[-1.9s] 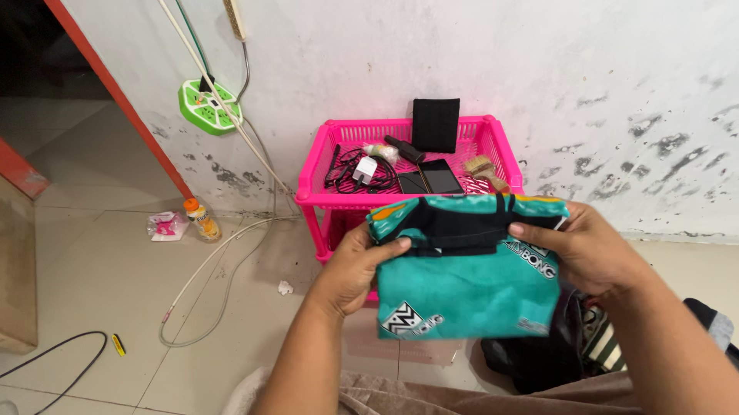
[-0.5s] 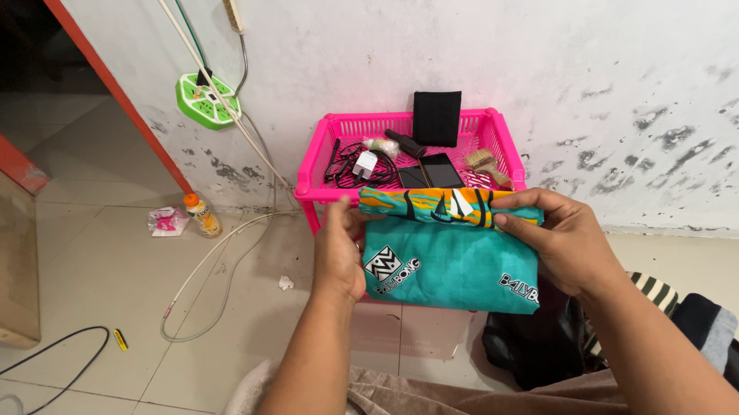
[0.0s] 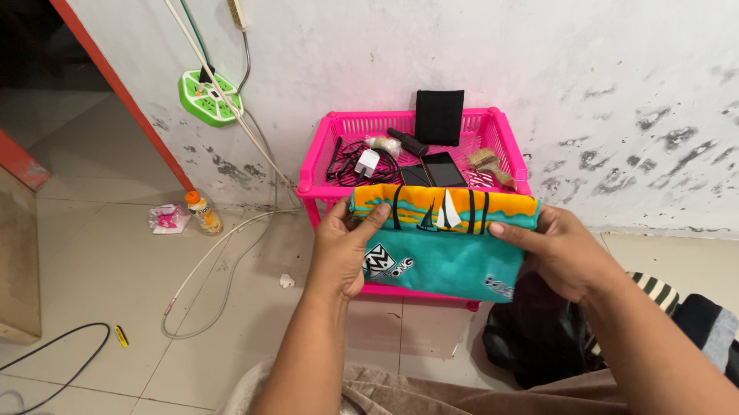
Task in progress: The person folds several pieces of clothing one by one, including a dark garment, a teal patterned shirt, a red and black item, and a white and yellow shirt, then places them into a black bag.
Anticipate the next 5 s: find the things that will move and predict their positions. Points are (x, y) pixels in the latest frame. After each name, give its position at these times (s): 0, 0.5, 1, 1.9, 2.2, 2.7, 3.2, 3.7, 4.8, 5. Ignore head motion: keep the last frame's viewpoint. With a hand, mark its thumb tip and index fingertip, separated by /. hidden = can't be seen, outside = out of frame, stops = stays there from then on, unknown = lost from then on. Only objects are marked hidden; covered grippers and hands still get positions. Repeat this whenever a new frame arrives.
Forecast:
teal patterned shirt: (443, 240) (459, 252) (458, 249) (442, 236) (441, 231) (463, 249) (444, 247) (426, 239) (389, 245) (391, 245)
left hand: (386, 207)/(379, 191) (400, 231)/(406, 213) (395, 235)/(396, 195) (397, 217)/(382, 199) (393, 219)/(379, 195) (418, 277)/(406, 245) (444, 233)/(439, 225) (429, 228)/(418, 218) (374, 192)/(378, 193) (379, 194)/(375, 194)
right hand: (497, 226)/(488, 212) (507, 221)/(500, 203) (510, 222)/(503, 199) (532, 205)/(493, 182) (496, 221)/(483, 220) (502, 212)/(486, 201) (458, 242)/(458, 226) (439, 271)/(449, 218) (405, 304)/(420, 252) (408, 288)/(420, 267)

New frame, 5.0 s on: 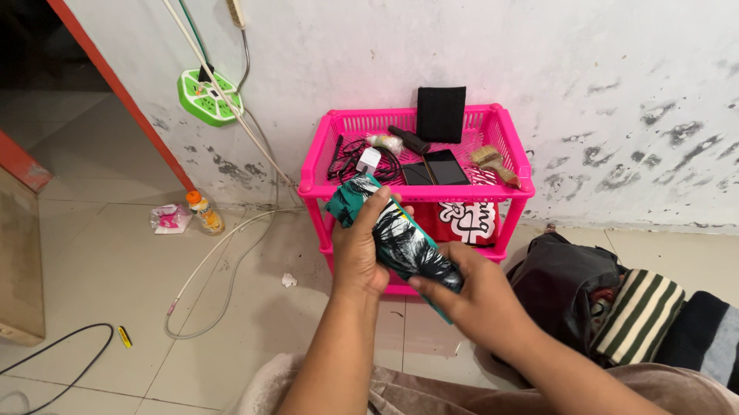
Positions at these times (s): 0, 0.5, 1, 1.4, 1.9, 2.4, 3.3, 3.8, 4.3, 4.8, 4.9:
teal patterned shirt: (398, 243) (414, 259) (414, 254) (427, 254) (461, 265) (515, 234) (536, 232) (483, 256) (444, 233) (424, 249) (428, 254)
left hand: (385, 191)/(381, 192) (404, 194)/(404, 194) (413, 205)/(407, 196) (437, 231)/(428, 204) (489, 273)/(484, 245) (502, 290)/(496, 263) (512, 304)/(488, 247) (506, 269)/(481, 228) (466, 224)/(449, 208) (403, 193)/(401, 191) (410, 198)/(407, 194)
right hand: (415, 287)/(427, 266) (432, 258)/(419, 264) (447, 242)/(417, 262) (431, 276)/(417, 227) (465, 222)/(456, 229) (552, 170)/(520, 187) (600, 158)/(583, 186) (633, 146)/(628, 161) (485, 212)/(499, 176) (440, 274)/(428, 266) (440, 266)/(429, 266)

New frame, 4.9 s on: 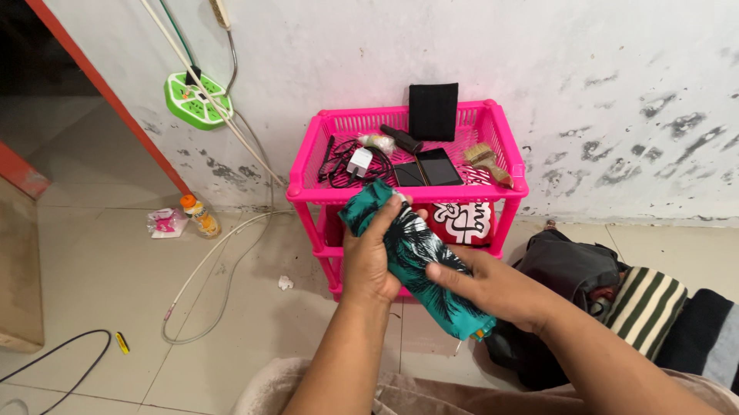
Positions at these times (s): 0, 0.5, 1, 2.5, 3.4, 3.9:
teal patterned shirt: (416, 258) (548, 259) (689, 312) (601, 295) (611, 294) (611, 294)
left hand: (397, 200)/(394, 196) (393, 186)/(392, 180) (523, 221)/(526, 217) (598, 337)/(591, 304) (458, 218)/(489, 223) (311, 223)/(353, 210)
right hand: (428, 270)/(419, 269) (546, 254)/(550, 244) (683, 294)/(682, 308) (600, 328)/(614, 271) (695, 184)/(632, 184) (693, 180)/(607, 175)

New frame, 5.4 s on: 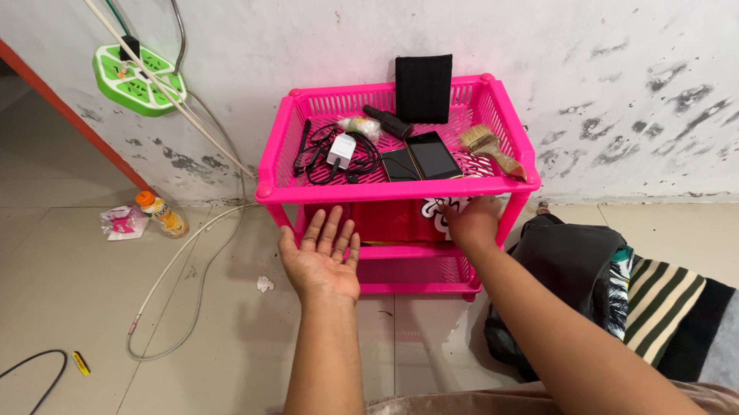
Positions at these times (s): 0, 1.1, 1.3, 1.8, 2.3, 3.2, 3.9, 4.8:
red and black shirt with white lettering: (418, 221) (456, 287) (459, 283) (447, 282) (500, 309) (520, 270) (506, 280) (406, 251)
left hand: (282, 228)/(322, 212) (389, 258)/(379, 193) (466, 319)/(418, 204) (362, 236)/(407, 217) (401, 257)/(407, 220) (441, 254)/(375, 197) (383, 239)/(385, 208) (350, 232)/(379, 200)
right hand: (442, 206)/(473, 192) (477, 218)/(460, 219) (527, 195)/(472, 205) (451, 265)/(451, 205) (562, 228)/(526, 207) (571, 199)/(535, 192) (577, 202)/(526, 204) (463, 271)/(486, 213)

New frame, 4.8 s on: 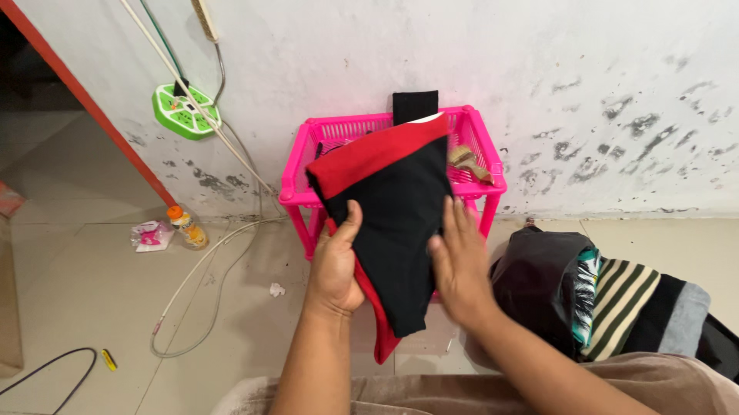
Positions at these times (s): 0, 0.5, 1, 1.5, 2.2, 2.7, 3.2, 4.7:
red and black shirt with white lettering: (390, 219) (396, 220) (449, 256) (475, 277) (413, 230) (424, 232) (443, 243) (464, 246)
left hand: (351, 199)/(372, 183) (351, 198)/(371, 184) (375, 215)/(392, 200) (388, 239)/(390, 215) (379, 196)/(386, 196) (427, 235)/(415, 209) (418, 238)/(401, 217) (419, 256)/(402, 207)
right hand: (433, 239)/(449, 198) (420, 236)/(449, 185) (497, 227)/(484, 187) (518, 227)/(502, 207) (479, 253)/(439, 247) (449, 265)/(451, 202) (477, 260)/(469, 217) (489, 221)/(488, 219)

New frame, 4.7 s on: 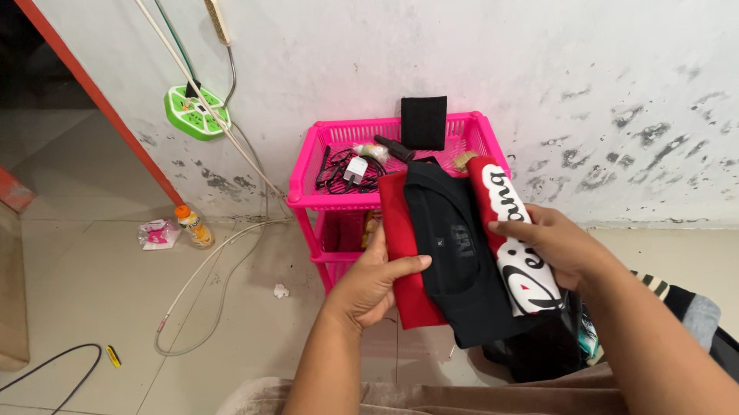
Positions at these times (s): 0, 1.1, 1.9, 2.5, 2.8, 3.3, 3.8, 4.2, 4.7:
red and black shirt with white lettering: (468, 251) (449, 247) (424, 257) (475, 248) (468, 250) (492, 258) (511, 236) (658, 233) (625, 285)
left hand: (424, 261)/(406, 211) (428, 257)/(419, 215) (426, 246)/(422, 218) (487, 313)/(422, 217) (473, 300)/(448, 231) (501, 284)/(465, 216) (484, 233)/(466, 205) (503, 218)/(518, 218) (480, 214)/(511, 227)
right hand: (493, 226)/(492, 225) (463, 218)/(452, 194) (462, 225)/(475, 171) (497, 195)/(507, 175) (510, 188)/(497, 168) (517, 183)/(504, 173) (505, 232)/(487, 217) (646, 220)/(635, 215) (621, 276)/(622, 282)

